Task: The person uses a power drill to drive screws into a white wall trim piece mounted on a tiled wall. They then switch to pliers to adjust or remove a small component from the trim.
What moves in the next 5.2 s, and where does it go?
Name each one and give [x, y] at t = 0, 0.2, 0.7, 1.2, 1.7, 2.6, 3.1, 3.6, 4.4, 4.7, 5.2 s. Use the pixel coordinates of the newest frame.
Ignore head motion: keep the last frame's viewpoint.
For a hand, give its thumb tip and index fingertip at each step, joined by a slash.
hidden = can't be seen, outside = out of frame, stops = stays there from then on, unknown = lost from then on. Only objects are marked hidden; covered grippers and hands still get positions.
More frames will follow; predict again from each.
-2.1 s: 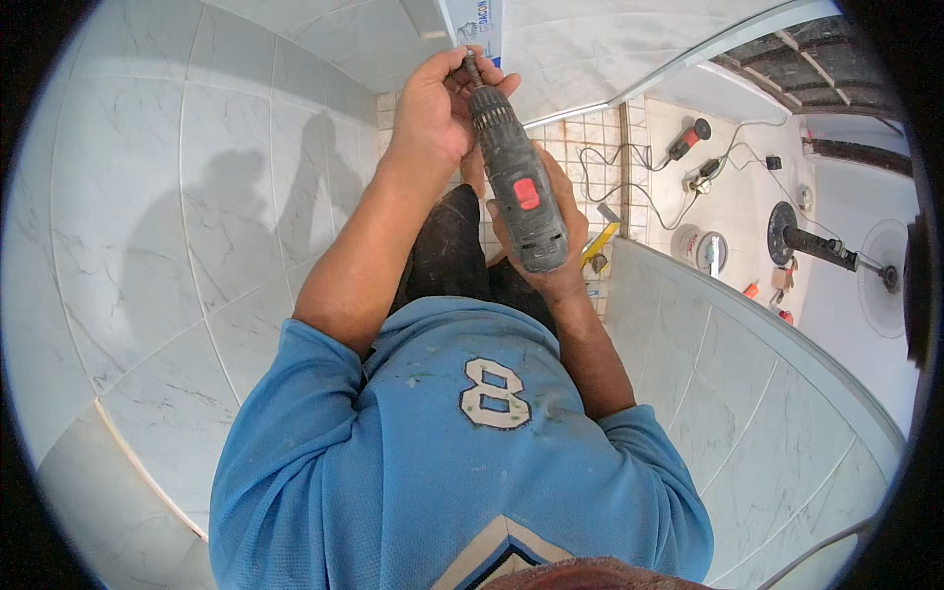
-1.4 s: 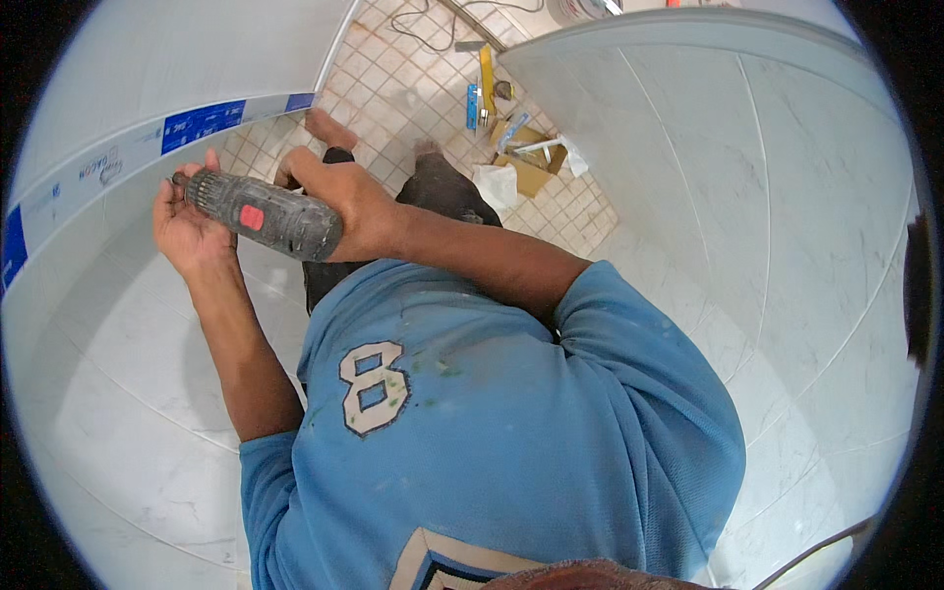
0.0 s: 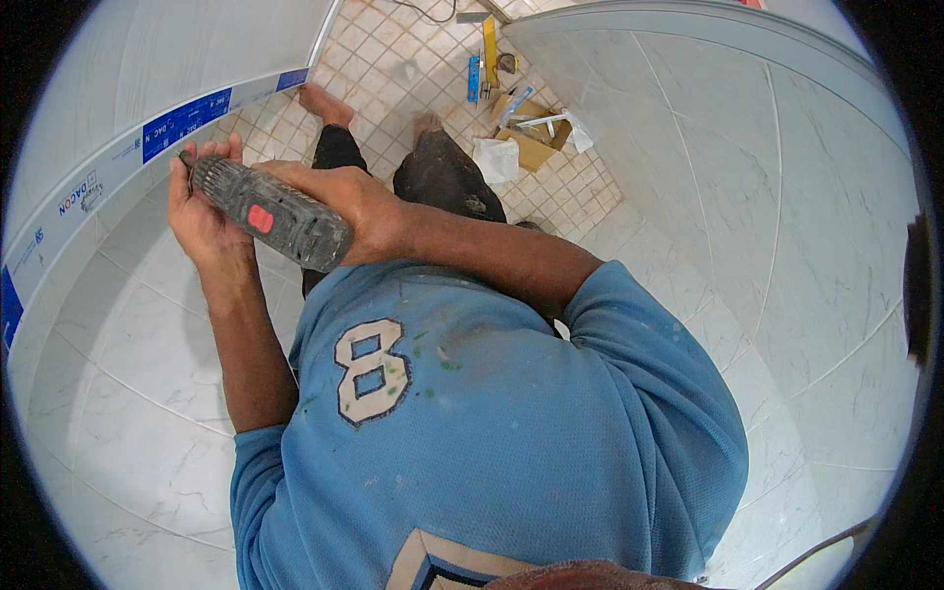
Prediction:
dark grey cordless drill with red switch: [273, 215] [272, 217] [273, 230] [254, 212] [207, 203] [209, 197] [208, 198] [212, 194] [206, 195] [207, 198] [199, 218]
left hand: [174, 164]/[194, 147] [176, 165]/[197, 148] [166, 193]/[183, 165] [137, 211]/[148, 185] [102, 205]/[94, 175] [102, 206]/[101, 164] [102, 203]/[99, 172] [107, 199]/[105, 163] [87, 225]/[95, 175] stops
right hand: [292, 268]/[259, 171] [292, 269]/[259, 173] [301, 281]/[256, 187] [278, 247]/[228, 189] [231, 232]/[183, 191] [233, 230]/[184, 177] [230, 229]/[181, 178] [235, 227]/[184, 173] [226, 230]/[175, 172] [222, 227]/[176, 172] [217, 237]/[166, 183]

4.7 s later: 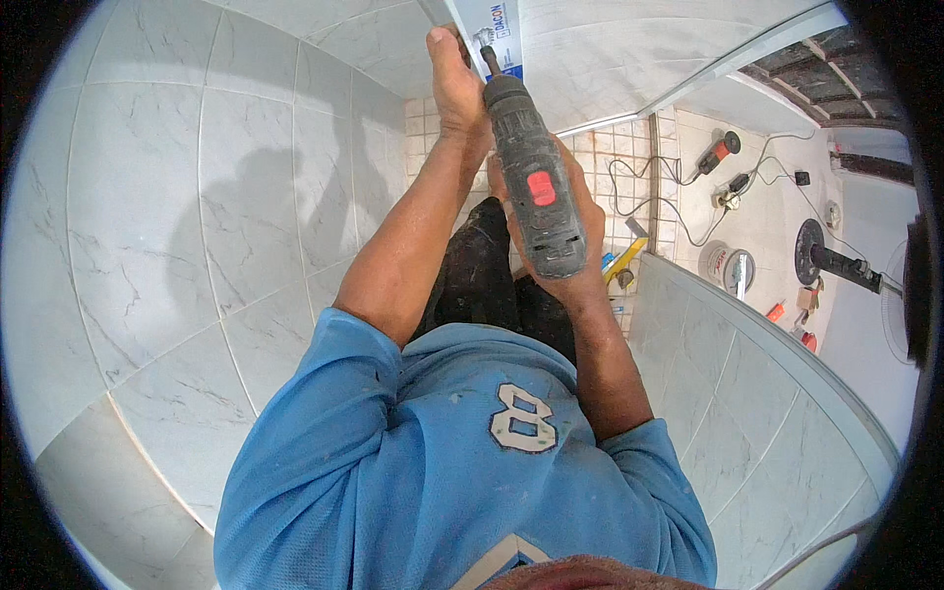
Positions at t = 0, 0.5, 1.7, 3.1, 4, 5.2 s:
small silver screw: hidden hidden [490, 40] [469, 30] stops
left hand: [429, 30]/[473, 23] [428, 31]/[475, 15] [458, 47]/[461, 33] [452, 37]/[449, 11] [456, 43]/[452, 4] [458, 46]/[451, 9]
right hand: [511, 200]/[545, 137] [503, 201]/[537, 132] [502, 201]/[553, 140] [490, 197]/[524, 142] [487, 206]/[537, 146] [511, 206]/[543, 146]

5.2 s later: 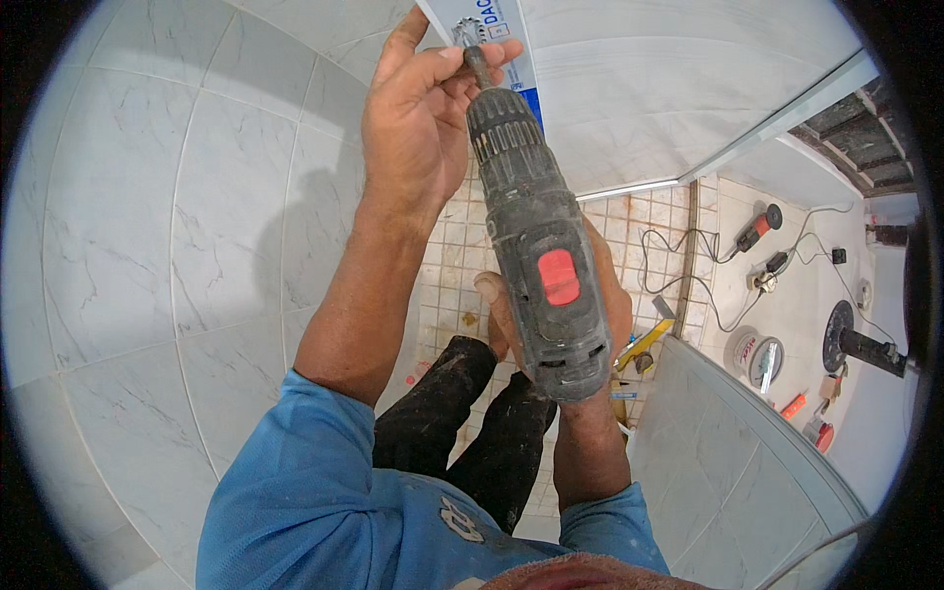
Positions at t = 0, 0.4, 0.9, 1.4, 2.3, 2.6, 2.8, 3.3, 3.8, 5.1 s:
dark grey cordless drill with red switch: [540, 245] [539, 240] [530, 251] [544, 252] [554, 252] [538, 252] [531, 259] [509, 273] [520, 270] [533, 241]
small silver screw: [469, 40] [468, 37] [474, 41] [474, 42] [475, 46] [472, 42] [471, 45] [479, 57] [474, 50] [475, 40]
left hand: [441, 53]/[445, 12] [443, 52]/[437, 17] [450, 55]/[435, 21] [449, 57]/[444, 22] [442, 65]/[444, 23] [458, 81]/[452, 7] [449, 85]/[444, 14] [448, 92]/[447, 26] [455, 93]/[447, 20] [439, 53]/[450, 25]
right hand: [495, 283]/[549, 204] [490, 280]/[549, 197] [468, 288]/[546, 207] [493, 284]/[556, 202] [498, 288]/[568, 195] [488, 281]/[556, 192] [486, 287]/[554, 197] [480, 301]/[544, 209] [467, 298]/[547, 208] [497, 265]/[569, 187]

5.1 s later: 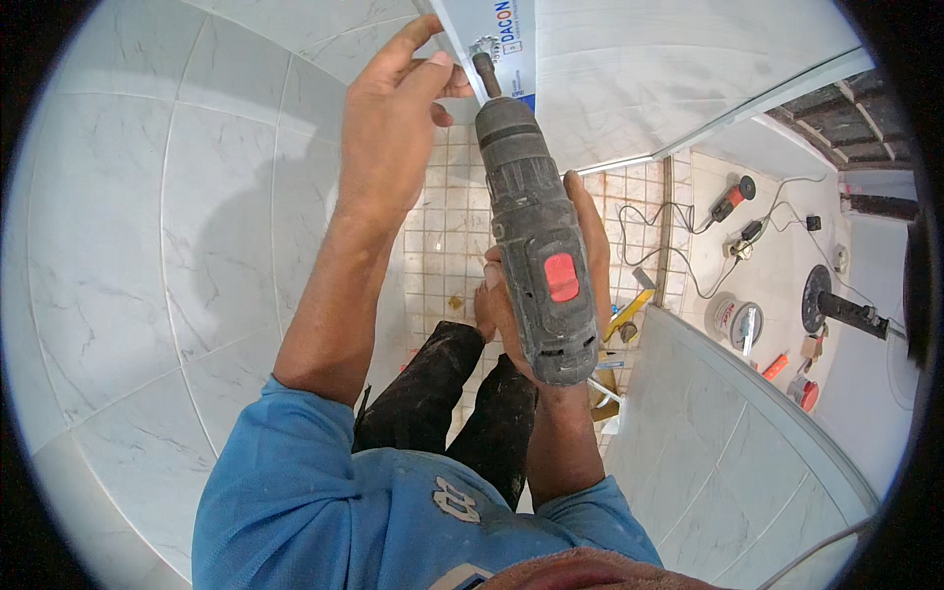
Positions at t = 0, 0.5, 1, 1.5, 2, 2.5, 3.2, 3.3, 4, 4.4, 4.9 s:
dark grey cordless drill with red switch: [540, 243] [531, 253] [516, 267] [522, 253] [518, 264] [517, 266] [529, 266] [529, 267] [528, 261] [536, 253] [516, 260]
small silver screw: [478, 49] [480, 58] [481, 67] [471, 55] [474, 65] [473, 71] [472, 69] [472, 70] [475, 65] stops
left hand: [444, 63]/[450, 31] [468, 65]/[461, 37] [468, 81]/[466, 48] [460, 59]/[469, 33] [449, 66]/[465, 38] [463, 67]/[465, 37] [454, 73]/[465, 38] [455, 73]/[466, 38] [461, 70]/[468, 32] [460, 70]/[454, 21] [492, 77]/[471, 29]
right hand: [506, 266]/[571, 192] [499, 273]/[571, 200] [493, 296]/[515, 272] [473, 287]/[551, 211] [499, 290]/[525, 238] [491, 291]/[528, 244] [491, 292]/[543, 227] [491, 292]/[542, 227] [487, 291]/[544, 223] [498, 280]/[554, 203] [484, 274]/[543, 195]

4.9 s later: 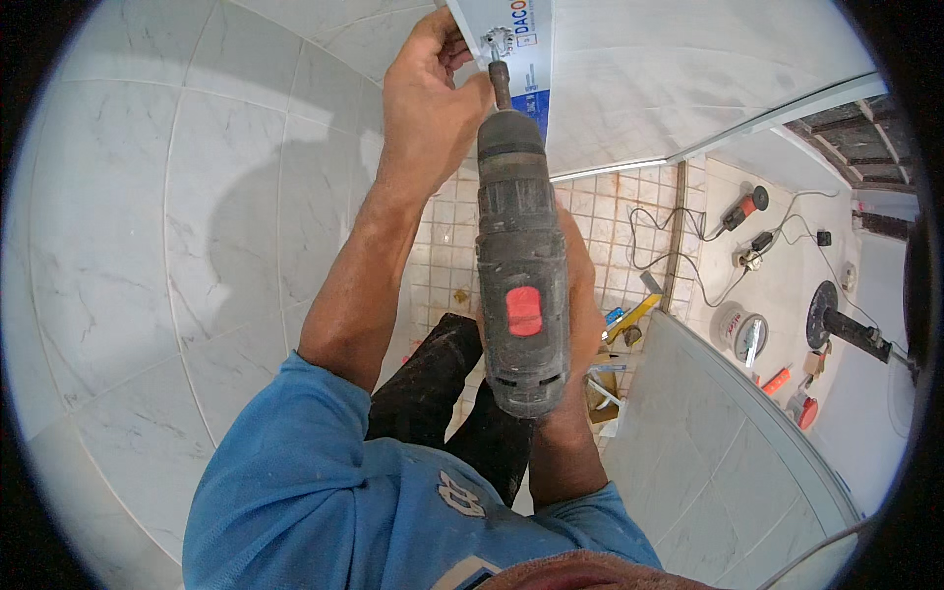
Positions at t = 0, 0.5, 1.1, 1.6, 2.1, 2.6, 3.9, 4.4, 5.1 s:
dark grey cordless drill with red switch: [522, 265] [534, 269] [559, 252] [555, 261] [556, 261] [539, 271] [550, 265] [562, 260] [572, 259]
left hand: [506, 72]/[487, 22] [516, 74]/[490, 22] [515, 73]/[491, 19] [511, 83]/[492, 25] [483, 69]/[494, 41] [479, 79]/[496, 47] [478, 62]/[494, 34] stops
right hand: [489, 277]/[554, 200] [484, 285]/[562, 210] [498, 276]/[630, 219] [509, 283]/[603, 214] [500, 288]/[579, 214] [498, 296]/[560, 250] [500, 294]/[551, 241] [512, 301]/[557, 244] [525, 299]/[577, 232]

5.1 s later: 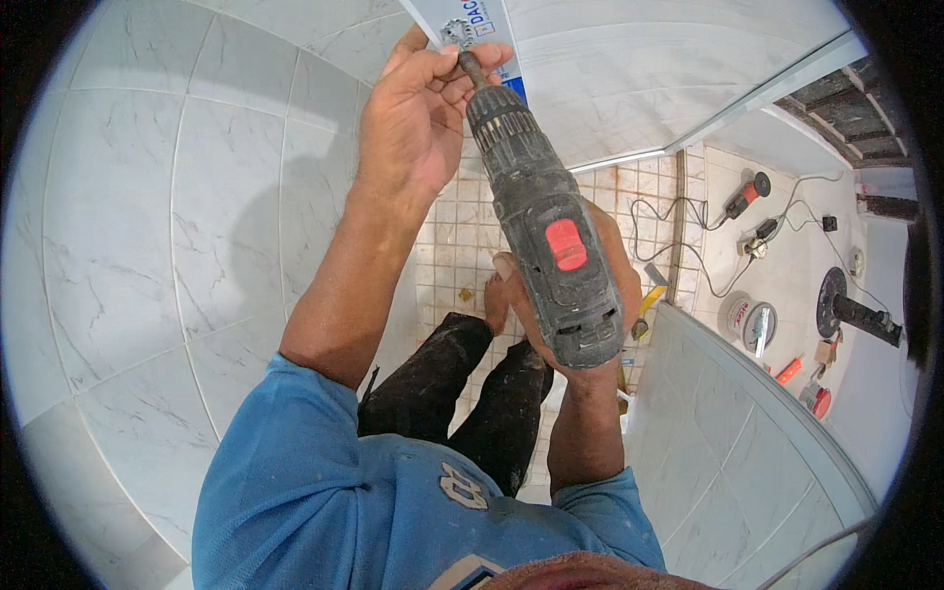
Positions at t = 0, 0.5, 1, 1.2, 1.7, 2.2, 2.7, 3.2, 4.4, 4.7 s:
dark grey cordless drill with red switch: [547, 229] [545, 233] [541, 236] [542, 237] [544, 237] [549, 239] [525, 245] [521, 236] [512, 242] [499, 254]
small silver screw: [460, 47] [463, 50] [465, 50] [465, 52] [466, 52] [468, 52] [467, 54] [464, 48] [460, 54] [456, 66]
left hand: [446, 50]/[461, 32] [450, 51]/[463, 34] [452, 52]/[463, 35] [454, 54]/[463, 33] [453, 61]/[462, 32] [492, 82]/[445, 23] [500, 80]/[444, 33] [498, 80]/[445, 35] [449, 60]/[463, 51] [444, 71]/[462, 44]
right hand: [503, 270]/[551, 202] [499, 270]/[551, 208] [503, 269]/[550, 207] [498, 272]/[551, 210] [494, 273]/[548, 203] [486, 276]/[535, 199] [477, 266]/[534, 191] [465, 265]/[536, 183] [484, 261]/[545, 186] [480, 283]/[533, 216]

